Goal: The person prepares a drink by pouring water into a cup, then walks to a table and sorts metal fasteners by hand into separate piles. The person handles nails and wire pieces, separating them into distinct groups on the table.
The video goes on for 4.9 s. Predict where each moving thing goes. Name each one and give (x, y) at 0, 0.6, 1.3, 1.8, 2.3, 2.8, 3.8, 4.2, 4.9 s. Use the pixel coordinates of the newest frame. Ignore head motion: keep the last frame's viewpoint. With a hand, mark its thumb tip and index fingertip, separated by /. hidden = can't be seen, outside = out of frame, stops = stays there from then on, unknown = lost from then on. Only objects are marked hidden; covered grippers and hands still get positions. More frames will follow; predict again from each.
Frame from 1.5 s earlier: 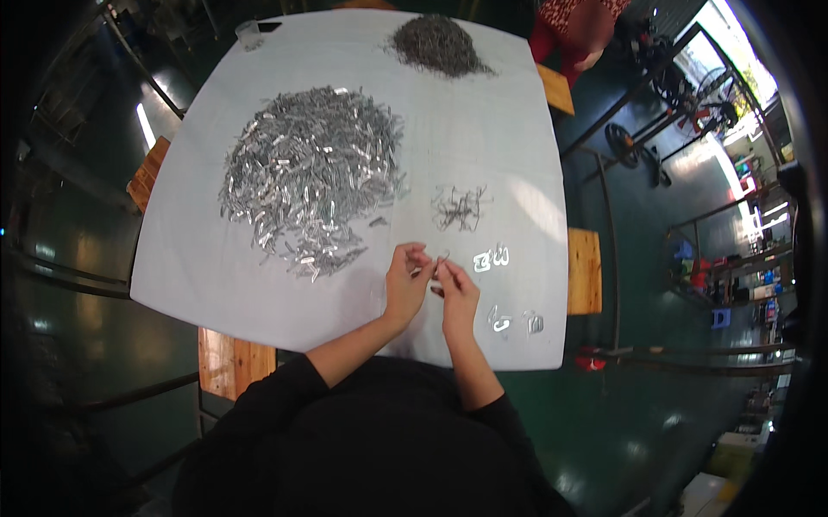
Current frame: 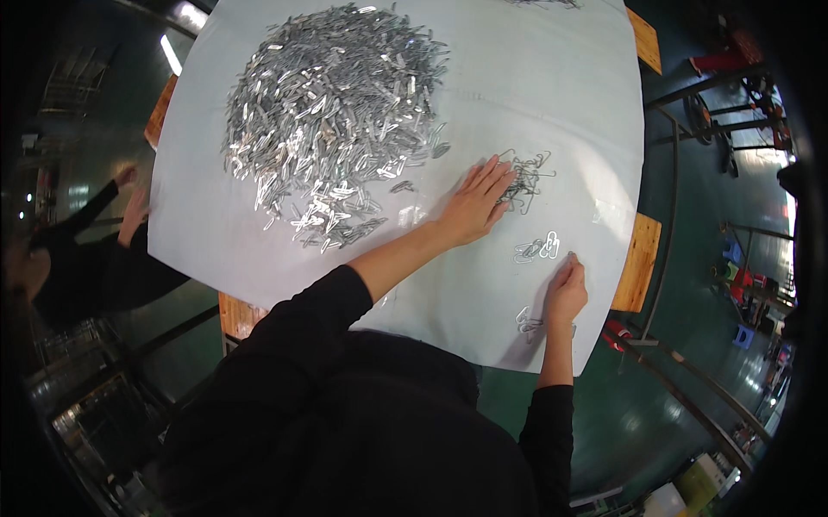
bent wire hook: hidden hidden (411, 274) (435, 253) (458, 260) (421, 267) (479, 197) hidden hidden
flat slotted metal strip: hidden hidden (401, 284) (424, 268) (445, 274) (412, 284) hidden hidden hidden
flat slotted metal strip: hidden hidden hidden hidden hidden (392, 226) (405, 210) (391, 206) (402, 251)
left hand: (502, 201)/(509, 173) (410, 200)/(408, 195) (396, 283)/(395, 280) (410, 270)/(410, 266) (414, 225)/(416, 205) (391, 240)/(390, 207) (399, 215)/(404, 205) (383, 211)/(389, 200) (395, 254)/(391, 231)
right hand: (568, 266)/(574, 257) (538, 262)/(536, 261) (408, 284)/(408, 278) (432, 262)/(433, 257) (454, 268)/(454, 264) (418, 276)/(419, 272) (481, 196)/(484, 190) (515, 158)/(514, 152) (413, 255)/(414, 249)

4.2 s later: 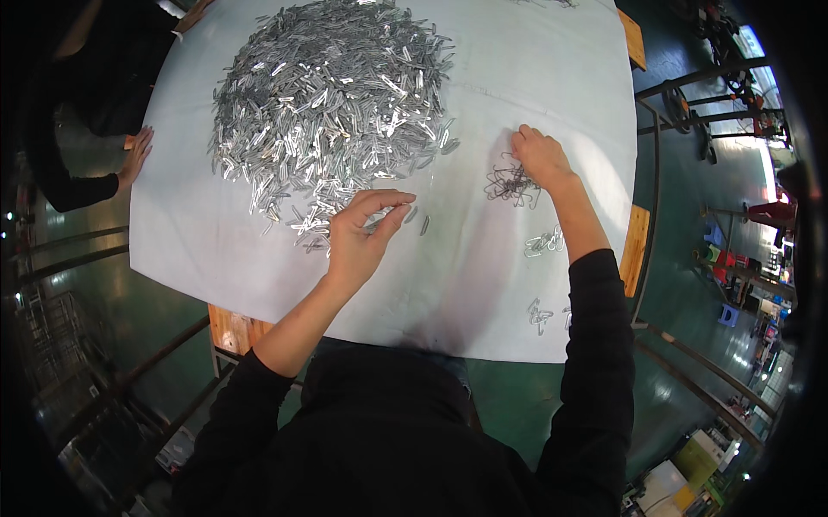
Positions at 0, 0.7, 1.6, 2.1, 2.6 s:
bent wire hook: hidden (446, 248) (479, 270) (483, 259) (469, 237)
flat slotted metal strip: (410, 204) (429, 251) (457, 279) (465, 264) hidden
flat slotted metal strip: (424, 225) (424, 225) (424, 225) (424, 222) (474, 219)
left hand: (402, 210)/(408, 198) (420, 255)/(418, 231) (428, 251)/(428, 230) (426, 215)/(421, 206) (469, 226)/(467, 215)
right hand: (518, 153)/(517, 147) (442, 255)/(442, 249) (474, 278)/(477, 271) (476, 267)/(480, 259) (465, 249)/(469, 242)

